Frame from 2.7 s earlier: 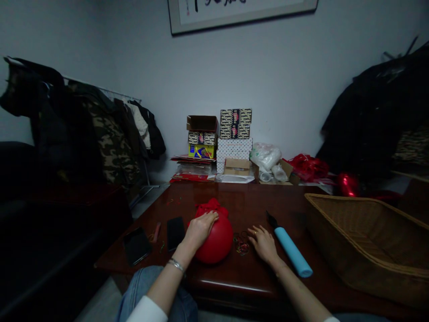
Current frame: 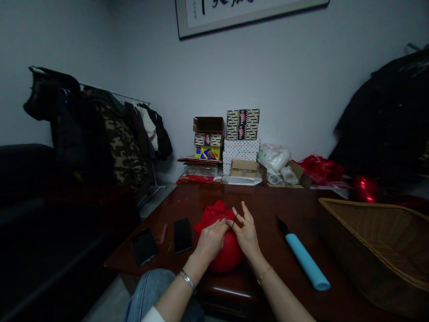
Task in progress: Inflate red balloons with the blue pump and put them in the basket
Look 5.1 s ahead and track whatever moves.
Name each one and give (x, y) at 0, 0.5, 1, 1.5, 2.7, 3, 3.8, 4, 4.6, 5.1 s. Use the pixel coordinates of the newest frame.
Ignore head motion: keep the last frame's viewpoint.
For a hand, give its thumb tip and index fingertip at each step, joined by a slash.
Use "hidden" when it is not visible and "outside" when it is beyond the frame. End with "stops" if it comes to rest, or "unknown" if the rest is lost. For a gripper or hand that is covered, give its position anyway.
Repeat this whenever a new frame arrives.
inflated red balloon: (223, 248) (221, 246) (220, 248) (219, 248) (221, 248) (220, 250) (222, 251) (223, 252) (225, 256) (227, 260)
left hand: (223, 230)/(232, 225) (221, 228)/(229, 212) (221, 228)/(228, 213) (218, 227)/(230, 223) (221, 221)/(220, 225) (223, 227)/(216, 237) (230, 234)/(229, 218) (231, 230)/(232, 225) (226, 224)/(232, 215) (234, 230)/(242, 223)
right hand: (230, 219)/(232, 209) (222, 229)/(223, 217) (223, 227)/(217, 232) (225, 228)/(219, 233) (227, 229)/(221, 229) (228, 226)/(223, 225) (230, 228)/(225, 233) (229, 230)/(224, 230) (234, 227)/(232, 216) (232, 227)/(228, 224)

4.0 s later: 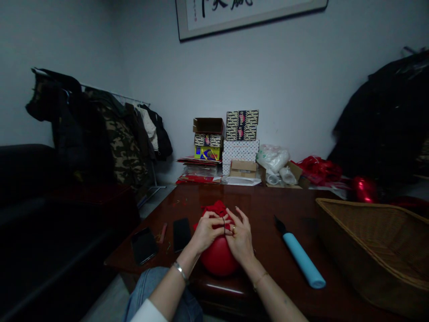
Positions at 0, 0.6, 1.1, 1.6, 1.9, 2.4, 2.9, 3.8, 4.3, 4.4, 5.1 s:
inflated red balloon: (221, 250) (223, 254) (225, 258) (226, 256) (225, 250) (223, 249) (224, 247) (222, 248) stops
left hand: (228, 229)/(230, 224) (224, 223)/(230, 215) (231, 229)/(240, 221) (221, 218)/(226, 214) (221, 220)/(225, 211) (223, 223)/(226, 216) (222, 223)/(228, 214) (221, 229)/(224, 227) (217, 226)/(220, 223) (216, 224)/(218, 222) (224, 228)/(225, 216)
right hand: (227, 228)/(222, 229) (232, 226)/(230, 216) (230, 225)/(226, 223) (232, 229)/(232, 235) (228, 229)/(223, 230) (229, 218)/(229, 210) (222, 226)/(221, 223) (224, 229)/(222, 230) (223, 228)/(222, 229) stops

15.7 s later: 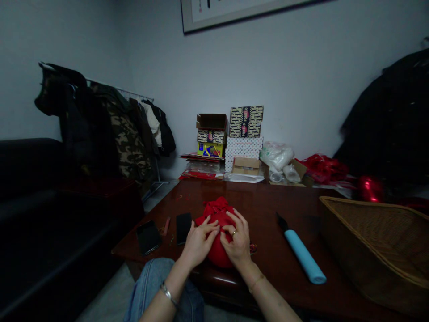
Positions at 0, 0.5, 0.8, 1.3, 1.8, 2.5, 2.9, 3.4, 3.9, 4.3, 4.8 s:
left hand: (218, 231)/(223, 229) (218, 233)/(223, 234) (217, 233)/(221, 231) (217, 233)/(219, 229) (217, 232)/(220, 231) (213, 229)/(215, 230) (211, 227)/(213, 228) (223, 234)/(228, 220) (226, 227)/(229, 214) (220, 222)/(224, 213) (226, 225)/(228, 214)
right hand: (226, 231)/(222, 230) (225, 231)/(222, 231) (225, 232)/(222, 232) (227, 229)/(225, 229) (227, 230)/(224, 230) (226, 233)/(223, 232) (225, 232)/(223, 232) (225, 228)/(223, 225) (231, 233)/(229, 222) (232, 227)/(228, 227) (228, 232)/(225, 225)

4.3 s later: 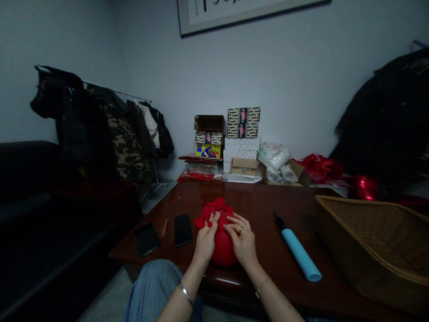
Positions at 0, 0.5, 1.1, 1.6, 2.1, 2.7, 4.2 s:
inflated red balloon: (225, 242) (224, 242) (226, 244) (227, 230) (237, 223) (263, 218) (352, 205)
left hand: (217, 223)/(221, 214) (223, 225)/(225, 214) (218, 221)/(221, 212) (226, 222)/(232, 209) (237, 220)/(244, 207) (260, 218)/(271, 205) (350, 205)/(371, 192)
right hand: (228, 228)/(225, 228) (225, 232)/(222, 225) (231, 226)/(228, 222) (225, 244)/(235, 208) (236, 239)/(246, 206) (261, 234)/(273, 203) unknown

